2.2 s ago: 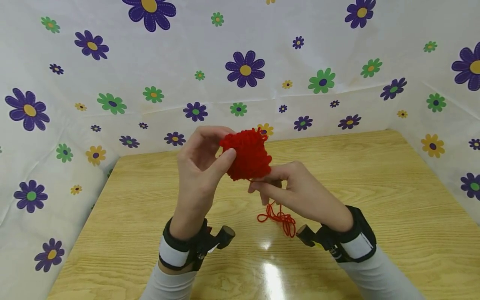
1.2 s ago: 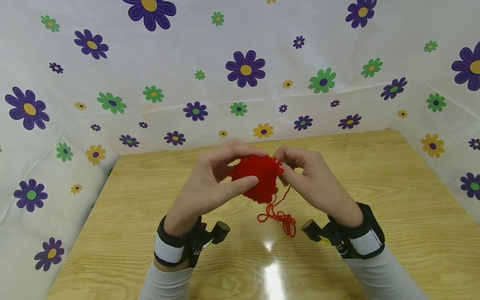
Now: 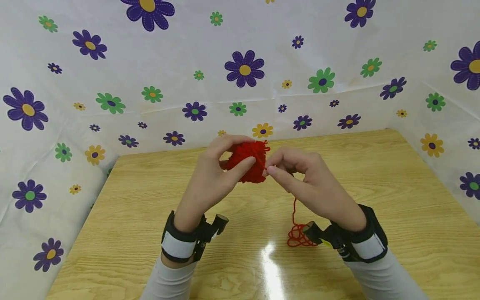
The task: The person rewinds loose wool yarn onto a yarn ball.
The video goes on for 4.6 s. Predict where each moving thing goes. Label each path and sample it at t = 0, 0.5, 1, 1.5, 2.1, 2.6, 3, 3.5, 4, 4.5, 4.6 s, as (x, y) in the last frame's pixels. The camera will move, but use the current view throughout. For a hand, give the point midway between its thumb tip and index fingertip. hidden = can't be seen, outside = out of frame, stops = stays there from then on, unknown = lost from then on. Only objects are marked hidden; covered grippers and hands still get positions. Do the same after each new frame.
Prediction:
red wool yarn ball: (247, 161) (241, 152) (239, 154) (252, 176) (252, 182) (233, 163) (225, 154) (243, 151) (250, 163) (256, 175) (258, 179)
left hand: (245, 152) (233, 143) (236, 147) (251, 170) (244, 173) (214, 150) (206, 142) (236, 150) (251, 162) (258, 175) (258, 176)
right hand: (258, 170) (248, 185) (249, 192) (269, 164) (262, 160) (254, 169) (246, 179) (245, 187) (258, 179) (265, 170) (266, 169)

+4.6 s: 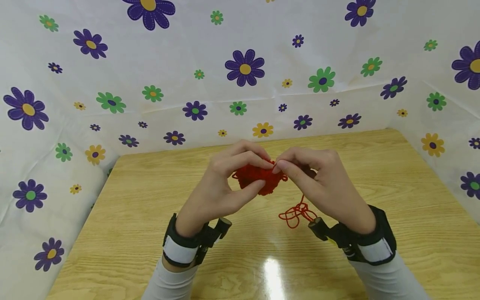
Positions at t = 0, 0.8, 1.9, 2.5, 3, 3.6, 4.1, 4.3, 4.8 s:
red wool yarn ball: (259, 177) (268, 189) (257, 170) (243, 153) (243, 151) (252, 160) (260, 175) (262, 178) (265, 184)
left hand: (259, 174) (263, 186) (249, 165) (234, 145) (238, 147) (254, 159) (263, 171) (265, 174) (264, 180)
right hand: (267, 167) (267, 162) (263, 161) (256, 171) (252, 179) (256, 182) (268, 170) (266, 170) (268, 164)

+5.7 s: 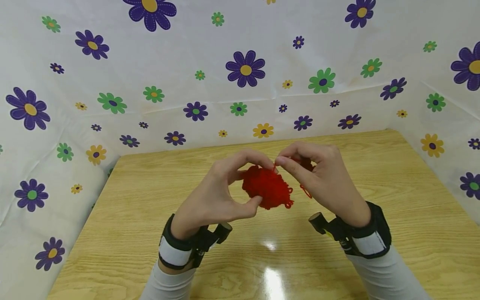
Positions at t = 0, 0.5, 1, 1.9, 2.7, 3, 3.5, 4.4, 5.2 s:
red wool yarn ball: (265, 187) (253, 167) (238, 148) (249, 148) (266, 179) (267, 182) (262, 177) (246, 153) (258, 159)
left hand: (256, 181) (244, 165) (225, 142) (247, 148) (264, 178) (262, 180) (256, 173) (235, 148) (255, 158)
right hand: (269, 162) (262, 162) (255, 173) (259, 181) (273, 161) (275, 156) (271, 156) (254, 180) (266, 174)

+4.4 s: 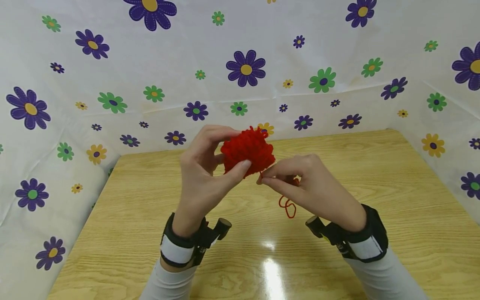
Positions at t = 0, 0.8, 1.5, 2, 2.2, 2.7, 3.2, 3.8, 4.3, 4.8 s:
red wool yarn ball: (247, 153) (258, 159) (267, 181) (262, 182) (257, 176) (240, 153) (239, 153) (258, 190) (260, 189) (258, 184)
left hand: (235, 148) (255, 158) (265, 180) (260, 178) (256, 171) (234, 145) (226, 143) (252, 178) stops
right hand: (254, 180) (266, 173) (271, 163) (275, 157) (278, 156) (266, 177) (254, 185) (263, 173) (268, 166) (270, 165)

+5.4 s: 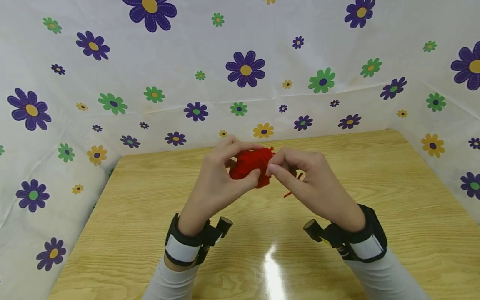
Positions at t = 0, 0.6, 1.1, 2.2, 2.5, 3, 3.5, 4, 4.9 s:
red wool yarn ball: (252, 166) (247, 157) (245, 153) (256, 166) (260, 177) (264, 189) (264, 176) (258, 163) (253, 155)
left hand: (251, 160) (242, 147) (234, 143) (243, 153) (250, 161) (259, 174) (255, 169) (247, 156) (238, 151)
right hand: (260, 171) (252, 180) (251, 182) (258, 176) (261, 169) (266, 165) (266, 162) (260, 167) (253, 176)

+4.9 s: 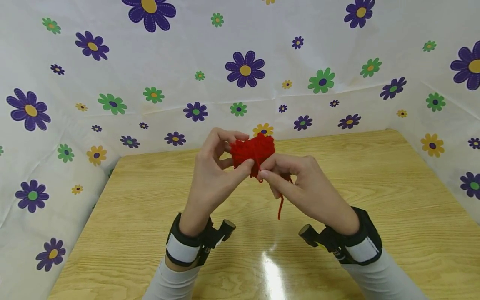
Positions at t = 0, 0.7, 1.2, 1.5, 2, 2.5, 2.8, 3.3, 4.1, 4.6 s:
red wool yarn ball: (252, 155) (243, 148) (242, 151) (248, 160) (259, 184) (258, 189) (260, 189) (254, 175) (252, 159) (243, 149)
left hand: (238, 151) (223, 145) (220, 145) (227, 150) (240, 168) (243, 177) (247, 179) (245, 170) (240, 156) (230, 146)
right hand: (252, 176) (250, 180) (252, 180) (256, 172) (262, 168) (264, 165) (265, 165) (262, 166) (260, 171) (260, 182)

